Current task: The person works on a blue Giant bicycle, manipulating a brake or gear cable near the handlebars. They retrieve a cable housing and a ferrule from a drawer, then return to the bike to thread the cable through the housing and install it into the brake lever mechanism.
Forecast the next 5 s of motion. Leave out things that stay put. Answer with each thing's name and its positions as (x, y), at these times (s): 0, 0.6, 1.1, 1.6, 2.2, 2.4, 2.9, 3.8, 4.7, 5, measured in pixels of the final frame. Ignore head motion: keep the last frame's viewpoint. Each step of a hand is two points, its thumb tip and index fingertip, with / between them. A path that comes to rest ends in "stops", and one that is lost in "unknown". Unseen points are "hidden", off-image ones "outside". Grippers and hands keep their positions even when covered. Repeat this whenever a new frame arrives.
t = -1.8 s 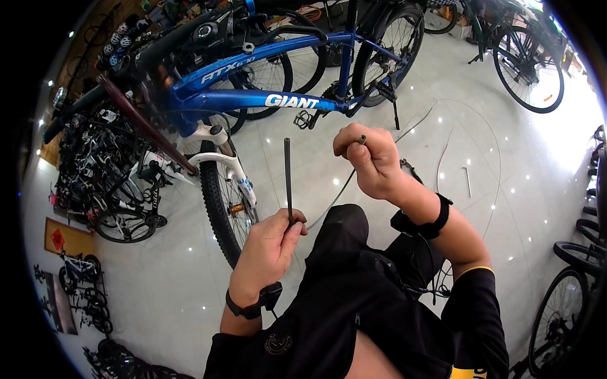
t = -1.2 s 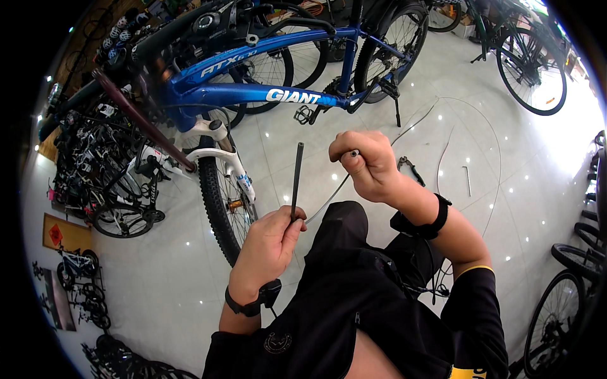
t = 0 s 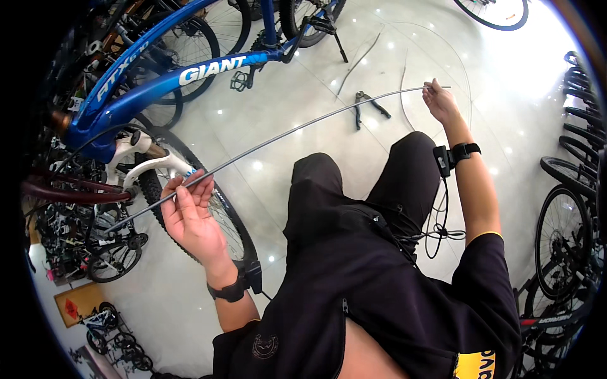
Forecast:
grey cable housing: (300, 128) (220, 146) (267, 52) (219, 108) (201, 208) (202, 207) (192, 182) (231, 193) hidden hidden
left hand: (178, 191)/(181, 178) (174, 158)/(174, 144) (171, 83)/(201, 62) (135, 91)/(137, 83) (157, 111)/(153, 81) (160, 118)/(144, 94) (204, 184)/(194, 165) (248, 204)/(228, 168) unknown
right hand: (432, 76)/(423, 83) (240, 145)/(218, 121) (330, 62)/(329, 59) (333, 52)/(329, 33) (214, 116)/(221, 115) (150, 87)/(146, 108) (137, 92)/(141, 98) (192, 124)/(200, 130) (556, 203)/(549, 224) (559, 144)/(558, 153)

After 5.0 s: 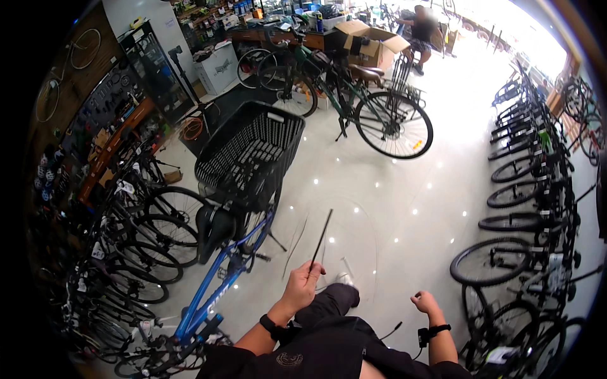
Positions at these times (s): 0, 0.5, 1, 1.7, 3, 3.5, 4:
grey cable housing: (308, 278) (335, 137) (298, 87) (204, 76) (129, 108) (116, 114) (108, 126)
left hand: (319, 264)/(323, 270) (342, 127)/(343, 135) (292, 83)/(299, 89) (201, 75)/(205, 78) (128, 107)/(129, 108) (116, 113)/(116, 114) (108, 125)/(108, 126)
right hand: (414, 296)/(419, 297) (440, 194)/(443, 197) (342, 114)/(343, 115) (225, 110)/(228, 112) (133, 64)/(129, 66) (120, 78)/(118, 79) (107, 89)/(109, 89)

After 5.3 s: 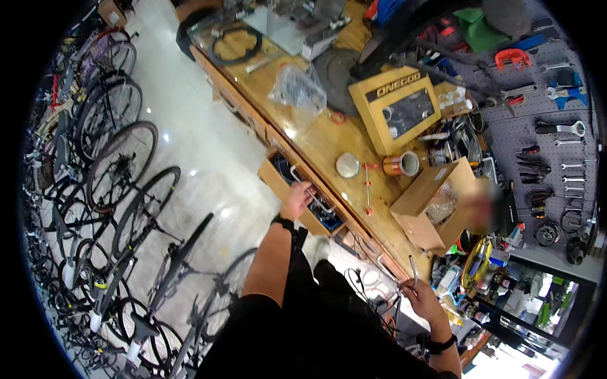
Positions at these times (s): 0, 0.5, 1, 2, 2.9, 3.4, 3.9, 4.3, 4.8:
grey cable housing: (398, 294) (399, 282) (398, 280) (392, 281) (392, 290) (390, 285) stops
wooden drawer: (311, 185) (291, 199) (275, 214) stops
red packet with gold emblem: hidden (350, 220) (350, 220) (317, 252) (310, 256) stops
left hand: (306, 182)/(306, 185) (251, 212)/(261, 210) (221, 247)/(220, 245) (321, 253)/(300, 233) (332, 220)/(329, 220) (354, 241)/(355, 233) (357, 251)/(356, 241) (330, 224)/(332, 220) (334, 221)/(332, 221)
right hand: (405, 291)/(404, 289) (407, 282)/(405, 279) (408, 280)/(407, 279) (399, 284)/(399, 281) (397, 294)/(397, 292) (395, 291)/(394, 290) (392, 282)/(388, 283) stops

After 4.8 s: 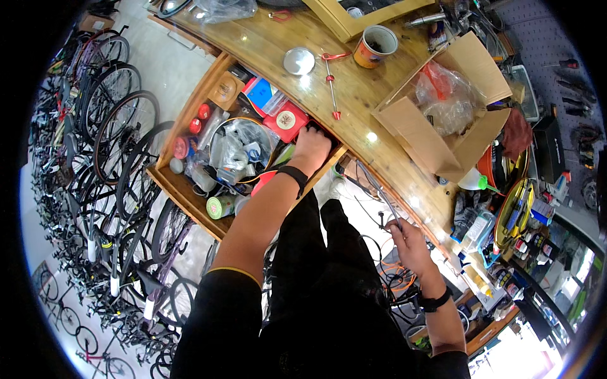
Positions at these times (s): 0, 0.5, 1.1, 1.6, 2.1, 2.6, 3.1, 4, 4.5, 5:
grey cable housing: (381, 226) (386, 229) (376, 219) (341, 205) (344, 196) (341, 189) (356, 192) (354, 212) (367, 209) (376, 209)
small purple ferrule: hidden hidden (312, 154) (311, 173) (311, 161) (317, 170) (315, 158) (320, 161) (313, 149) hidden
left hand: (321, 145)/(320, 146) (326, 145)/(325, 146) (312, 157)/(318, 150) (297, 175)/(312, 164) (292, 159)/(311, 156) (305, 168)/(320, 162) (321, 164)/(321, 153) (312, 151)/(320, 157) (304, 139)/(314, 144) (322, 143)/(322, 140)
right hand: (392, 227)/(390, 229) (395, 229)/(393, 229) (386, 216)/(381, 219) (326, 174)/(323, 160) (327, 158)/(327, 145) (326, 161)/(321, 155) (343, 177)/(341, 165) (393, 168)/(371, 173) (399, 171)/(381, 178) (410, 173)/(391, 178)

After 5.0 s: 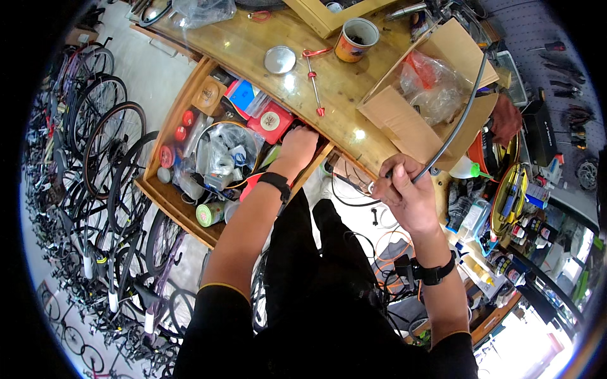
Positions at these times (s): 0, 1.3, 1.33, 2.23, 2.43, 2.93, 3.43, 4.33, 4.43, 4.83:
grey cable housing: (368, 204) (374, 203) (372, 203) (345, 199) (342, 194) (336, 199) (349, 188) (350, 188) (351, 190) (359, 196)
small black ferrule: hidden hidden hidden (303, 154) (304, 155) (317, 158) (314, 162) (298, 143) (302, 141) hidden
left hand: (309, 141)/(310, 139) (305, 140)/(307, 137) (304, 138)/(307, 136) (287, 142)/(302, 142) (290, 140)/(304, 146) (313, 149)/(321, 157) (306, 161)/(321, 147) (303, 146)/(304, 140) (304, 145)/(304, 138) (308, 139)/(308, 135)
right hand: (400, 164)/(381, 171) (394, 168)/(380, 174) (394, 167)/(381, 174) (342, 155)/(332, 155) (337, 152)/(327, 152) (319, 157)/(314, 148) (349, 138)/(344, 144) (362, 141)/(351, 150) (362, 146)/(349, 148) (373, 155)/(360, 154)

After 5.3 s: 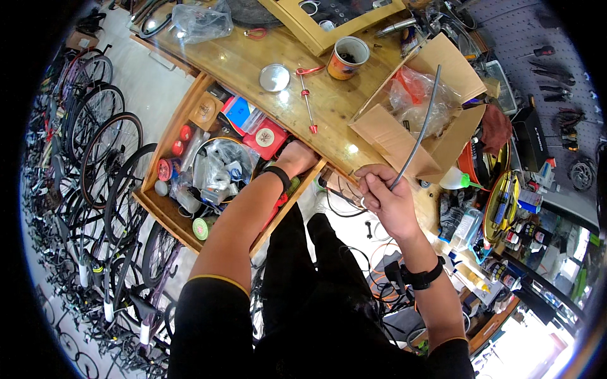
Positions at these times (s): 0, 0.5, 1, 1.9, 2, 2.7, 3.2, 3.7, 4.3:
grey cable housing: (358, 214) (361, 217) (343, 227) (346, 238) (344, 237) (340, 233) (345, 229) (351, 225) (350, 226)
small black ferrule: hidden hidden (300, 200) (315, 199) (324, 205) hidden hidden hidden hidden
left hand: (315, 153)/(317, 147) (304, 162)/(302, 156) (288, 195)/(304, 193) (299, 192)/(314, 200) (310, 200)/(320, 201) (302, 187)/(296, 178) (294, 157)/(293, 158) (295, 156)/(293, 156) (291, 154)/(289, 155)
right hand: (368, 175)/(357, 175) (369, 173)/(357, 174) (341, 185)/(328, 191) (344, 187)/(334, 202) (345, 187)/(334, 204) (345, 187)/(331, 200) (354, 187)/(342, 194) stops

